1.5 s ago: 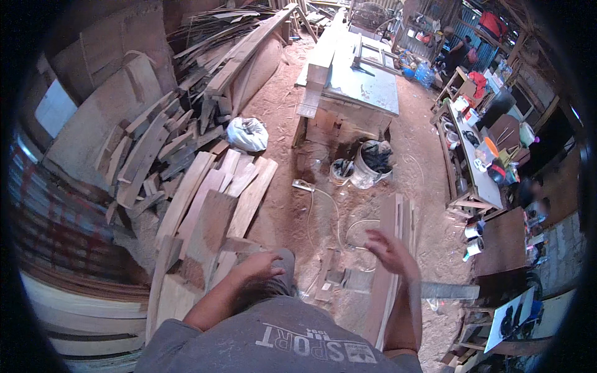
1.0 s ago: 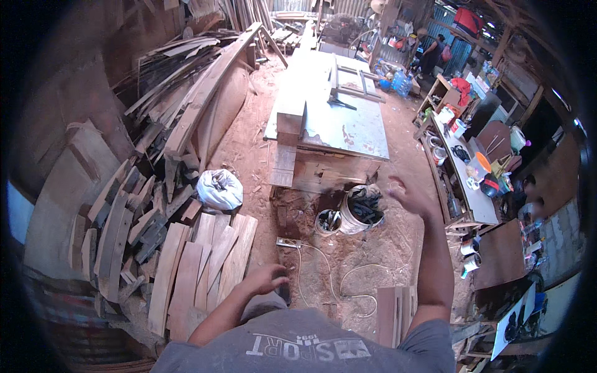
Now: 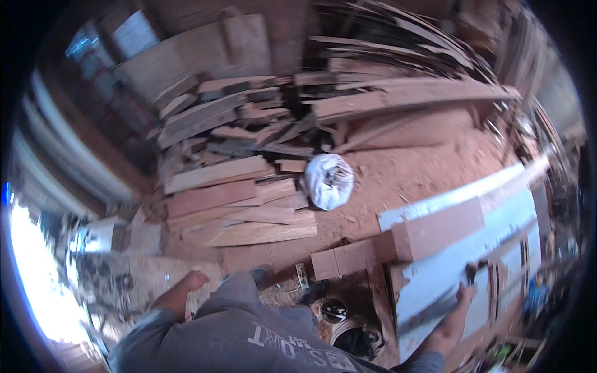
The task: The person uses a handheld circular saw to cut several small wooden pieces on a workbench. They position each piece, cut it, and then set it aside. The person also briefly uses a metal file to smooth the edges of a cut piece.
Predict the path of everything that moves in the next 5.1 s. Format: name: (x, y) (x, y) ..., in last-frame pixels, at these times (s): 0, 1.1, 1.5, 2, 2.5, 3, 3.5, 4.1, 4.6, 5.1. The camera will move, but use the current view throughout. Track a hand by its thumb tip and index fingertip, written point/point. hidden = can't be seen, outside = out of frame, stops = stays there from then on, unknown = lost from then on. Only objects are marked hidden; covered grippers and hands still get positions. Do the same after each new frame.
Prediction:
chisel with frayed handle end: (469, 278) (207, 306) (128, 281) (98, 292) (87, 296) (81, 305) (81, 291) stops
small wooden panel with notched corners: hidden (110, 342) (110, 342) (110, 342) (110, 342) (110, 341) (88, 310) stops
left hand: (214, 278)/(212, 277) (176, 292)/(176, 289) (144, 313)/(147, 314) (128, 316)/(134, 318) (107, 322)/(110, 329) (114, 334)/(114, 347) (93, 305)/(91, 314) (99, 301)/(99, 312) (99, 302)/(99, 311) (95, 306)/(96, 310)
right hand: (463, 286)/(480, 285) (263, 270)/(274, 259) (142, 280)/(146, 275) (107, 289)/(106, 287) (95, 292)/(95, 291) (86, 297)/(89, 301) (86, 288)/(88, 286) (92, 288)/(92, 287) stops

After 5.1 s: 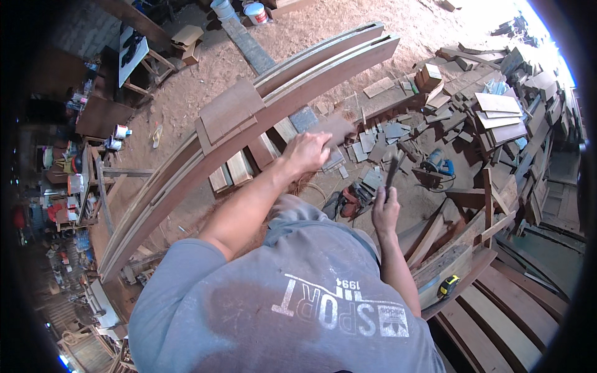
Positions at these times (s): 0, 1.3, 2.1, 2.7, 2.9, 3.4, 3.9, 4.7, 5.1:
chisel with frayed handle end: (390, 179) (397, 184) (390, 166) (386, 186) (387, 182) (364, 177) (375, 157) (304, 107) (205, 139)
small wooden panel with notched corners: (331, 132) (327, 133) (335, 145) (334, 126) (326, 141) (331, 139) (337, 138) (251, 145) (193, 184)
left hand: (328, 153)/(329, 134) (320, 142)/(320, 135) (343, 174)/(334, 129) (329, 137)/(327, 123) (324, 130)/(321, 114) (340, 168)/(328, 124) (346, 165)/(326, 120) (214, 167)/(233, 174) (202, 210)/(206, 206)
right hand: (381, 188)/(381, 192) (391, 190)/(389, 197) (369, 176)/(373, 175) (381, 195)/(385, 200) (383, 190)/(385, 195) (369, 188)/(375, 190) (357, 163)/(362, 168) (279, 127)/(292, 124) (201, 167)/(208, 161)

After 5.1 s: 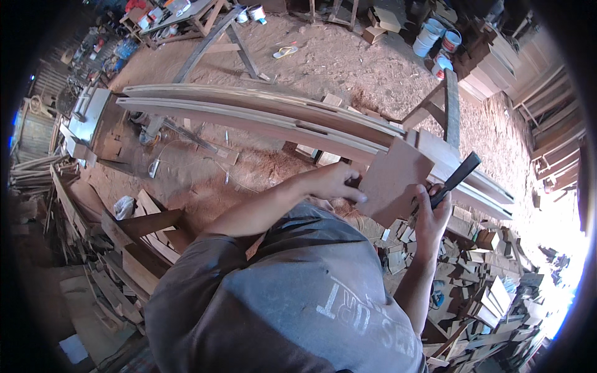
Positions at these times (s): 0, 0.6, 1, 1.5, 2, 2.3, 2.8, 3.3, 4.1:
chisel with frayed handle end: (450, 185) (403, 144) (403, 155) (400, 169) (402, 171) (403, 177) (388, 134) (367, 117) (366, 116)
small wooden panel with notched corners: (393, 182) (334, 139) (323, 105) (322, 113) stops
left hand: (358, 194)/(354, 190) (318, 146)/(321, 135) (312, 114)/(315, 104) (309, 121)/(312, 112) (310, 122)/(311, 112) (310, 126)/(313, 114) (307, 126)/(309, 119) (300, 126)/(301, 113) (298, 124)/(300, 116)
right hand: (420, 187)/(428, 191) (368, 146)/(375, 144) (375, 158)/(379, 155) (373, 170)/(376, 169) (373, 173)/(376, 171) (375, 176)/(377, 175) (387, 150)/(391, 137) (340, 133)/(352, 114) (332, 128)/(346, 117)

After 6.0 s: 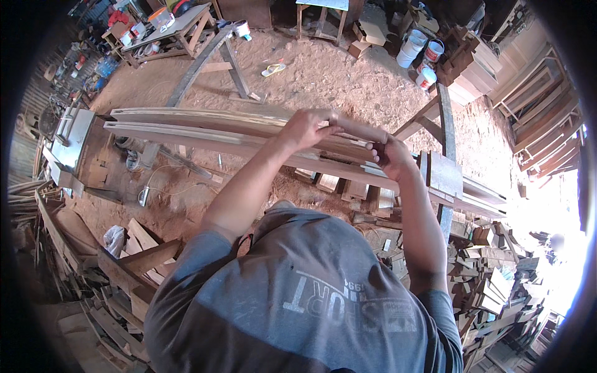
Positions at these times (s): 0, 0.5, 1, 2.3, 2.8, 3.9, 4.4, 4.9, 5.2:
small wooden panel with notched corners: (357, 130) (352, 111) (351, 126) (348, 123) (351, 125) (349, 124) (348, 125) (347, 125) (299, 82)
left hand: (339, 131)/(339, 114) (340, 115)/(332, 106) (335, 127)/(330, 116) (333, 130)/(324, 125) (332, 131)/(325, 124) (332, 131)/(328, 123) (333, 132)/(324, 121) (316, 143)/(311, 124) (314, 144)/(312, 125)
right hand: (379, 131)/(372, 133) (367, 127)/(376, 127) (364, 139)/(372, 130) (361, 137)/(370, 131) (366, 137)/(374, 133) (338, 69)/(344, 65) (326, 99)/(340, 104) (354, 124)/(360, 113) (324, 78)/(339, 67)

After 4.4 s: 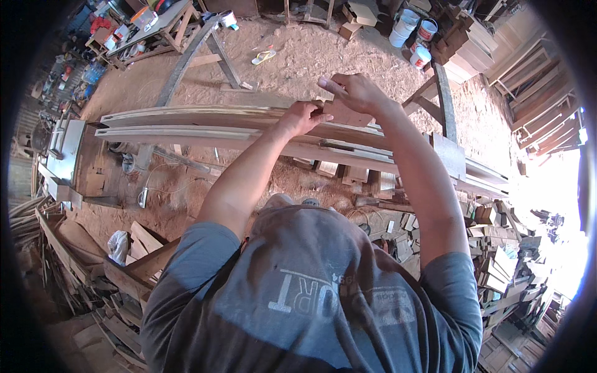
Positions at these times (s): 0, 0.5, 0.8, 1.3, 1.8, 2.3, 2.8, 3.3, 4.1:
chisel with frayed handle end: (395, 149) (395, 149) (395, 149) (395, 149) (393, 139) (410, 160) (473, 281) (463, 267) (500, 250)
small wooden panel with notched corners: (347, 112) (347, 112) (295, 71) (379, 99) (335, 127) (326, 92) (438, 181) (445, 237) (457, 230)
left hand: (332, 119)/(321, 108) (315, 132)/(308, 112) (313, 132)/(310, 113) (339, 108)/(341, 104) (319, 118)/(337, 117) (316, 85)/(306, 86) (430, 173)/(430, 169) (445, 226)/(431, 224) (452, 235)/(460, 224)
right hand: (323, 86)/(338, 90) (354, 111)/(359, 99) (321, 65)/(336, 53) (421, 97)/(414, 84) (389, 152)/(394, 129) (415, 177)/(420, 161) (493, 283)/(495, 275) (458, 258)/(454, 257) (510, 248)/(507, 242)

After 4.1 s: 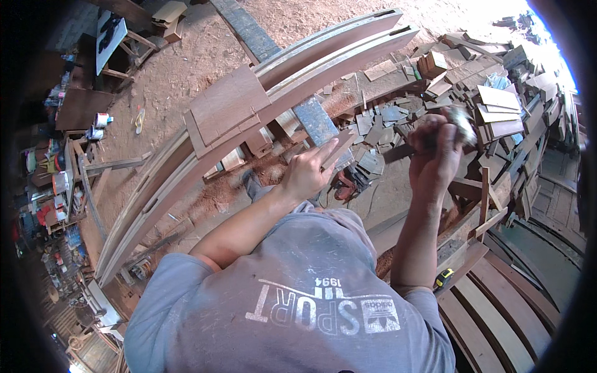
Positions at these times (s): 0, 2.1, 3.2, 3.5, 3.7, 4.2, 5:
chisel with frayed handle end: (422, 143) (393, 160) (426, 181) (399, 164) (391, 161) (390, 156) (424, 177)
left hand: (334, 162)/(335, 139) (333, 179)/(338, 147) (337, 175)/(339, 146) stops
right hand: (446, 125)/(434, 115) (428, 158)/(411, 176) (445, 185)/(439, 198) (426, 158)/(423, 176) (409, 160)/(408, 178) (392, 137)/(397, 158) (442, 172)/(434, 187)

